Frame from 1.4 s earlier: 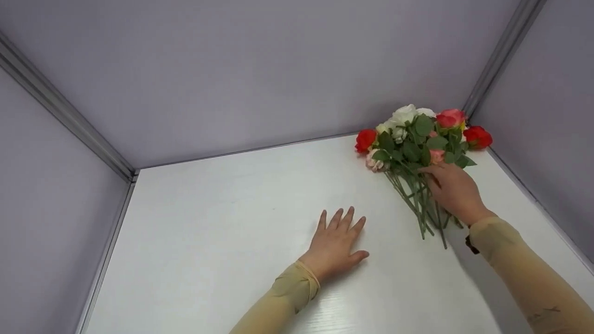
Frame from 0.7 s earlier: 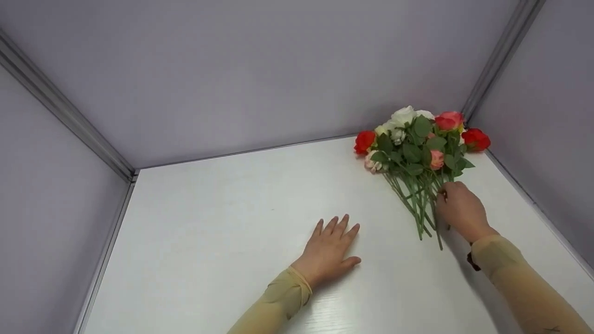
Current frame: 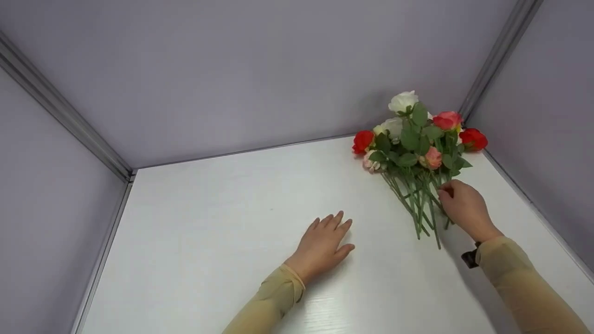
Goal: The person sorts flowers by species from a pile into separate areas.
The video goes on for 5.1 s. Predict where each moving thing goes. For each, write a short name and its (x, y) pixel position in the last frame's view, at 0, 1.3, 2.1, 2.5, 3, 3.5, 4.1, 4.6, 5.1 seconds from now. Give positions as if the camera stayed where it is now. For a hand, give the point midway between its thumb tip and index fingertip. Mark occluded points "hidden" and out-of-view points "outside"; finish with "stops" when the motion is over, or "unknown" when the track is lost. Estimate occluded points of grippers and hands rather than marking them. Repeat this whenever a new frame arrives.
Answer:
white rose: (420, 145) (297, 175) (294, 179) (220, 189) (155, 208) stops
left hand: (351, 231) (308, 197) (304, 204) (225, 208) (159, 227) (156, 227) (229, 201) (337, 243) (383, 263)
right hand: (435, 189) (316, 246) (312, 247) (290, 239) (258, 243) (264, 246) (314, 216) (408, 183) (448, 186)

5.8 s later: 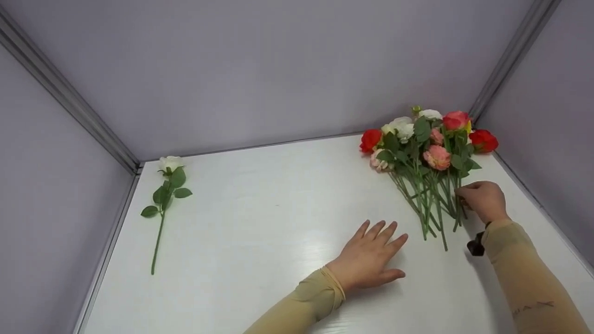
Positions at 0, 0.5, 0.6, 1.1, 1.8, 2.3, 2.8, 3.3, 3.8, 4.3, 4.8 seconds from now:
pink-red rose: (459, 163) (466, 161) (464, 158) (370, 164) (313, 178) (314, 177) (315, 174) (263, 176) (175, 200) (171, 205) (174, 205)
right hand: (455, 190) (460, 188) (457, 186) (373, 197) (328, 233) (327, 238) (325, 237) (300, 238) (260, 234) unknown

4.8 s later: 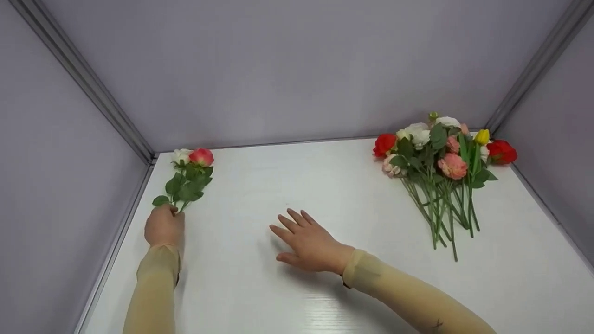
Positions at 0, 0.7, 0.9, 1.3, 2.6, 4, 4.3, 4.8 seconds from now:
red rose: (407, 182) (407, 182) (407, 182) (407, 182) (393, 174) (323, 180) (319, 180) (245, 185)
left hand: (181, 209) (286, 205) (330, 229) (392, 263) (371, 223) (326, 196) (321, 201) (246, 193)
right hand: (276, 239) (381, 197) (420, 196) (451, 209) (422, 216) (326, 248) (321, 246) (294, 240)

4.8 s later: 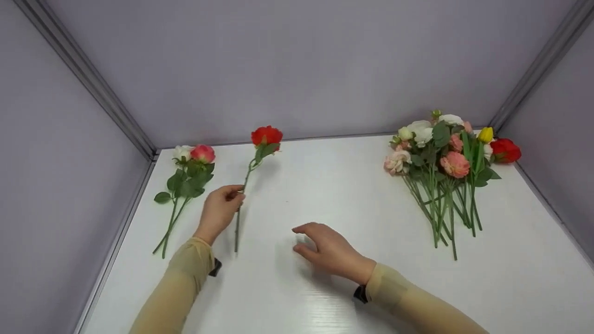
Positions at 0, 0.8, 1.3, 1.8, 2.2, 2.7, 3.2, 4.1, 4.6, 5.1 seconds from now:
red rose: (246, 182) (190, 190) (191, 192) (186, 197) stops
white peony spray with bud: (432, 168) (432, 168) (432, 168) (432, 168) (432, 168) (432, 168) (432, 168) (431, 171) (389, 170) (321, 182)
left hand: (247, 190) (181, 200) (182, 199) (238, 187) (323, 223) (398, 264) (411, 275) (391, 253) (350, 211) (328, 194)

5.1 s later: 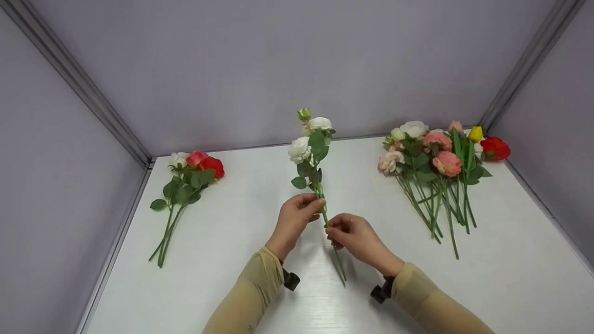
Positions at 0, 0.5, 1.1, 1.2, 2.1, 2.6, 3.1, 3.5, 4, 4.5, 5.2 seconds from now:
white peony spray with bud: (316, 185) (312, 183) (319, 184) (320, 183) (261, 184) (251, 188) stops
left hand: (323, 197) (318, 195) (323, 203) (324, 205) (264, 200) (252, 203) (255, 193) (304, 199) (372, 245) (401, 280) (376, 248)
right hand: (328, 227) (322, 252) (324, 259) (324, 259) (305, 230) (298, 222) (324, 215) (379, 195) (451, 184) (458, 198) (454, 189)

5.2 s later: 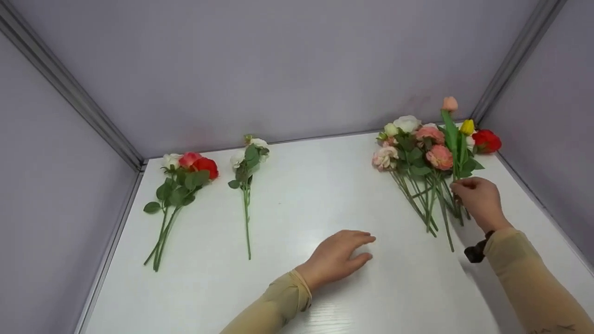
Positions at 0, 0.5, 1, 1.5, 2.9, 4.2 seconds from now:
pink tulip: (456, 156) (338, 176) (304, 194) (309, 193) (336, 178) (336, 178)
left hand: (373, 244) (328, 188) (311, 192) (315, 194) (319, 236) (392, 260)
right hand: (448, 182) (350, 213) (316, 235) (316, 238) (341, 201) (457, 183)

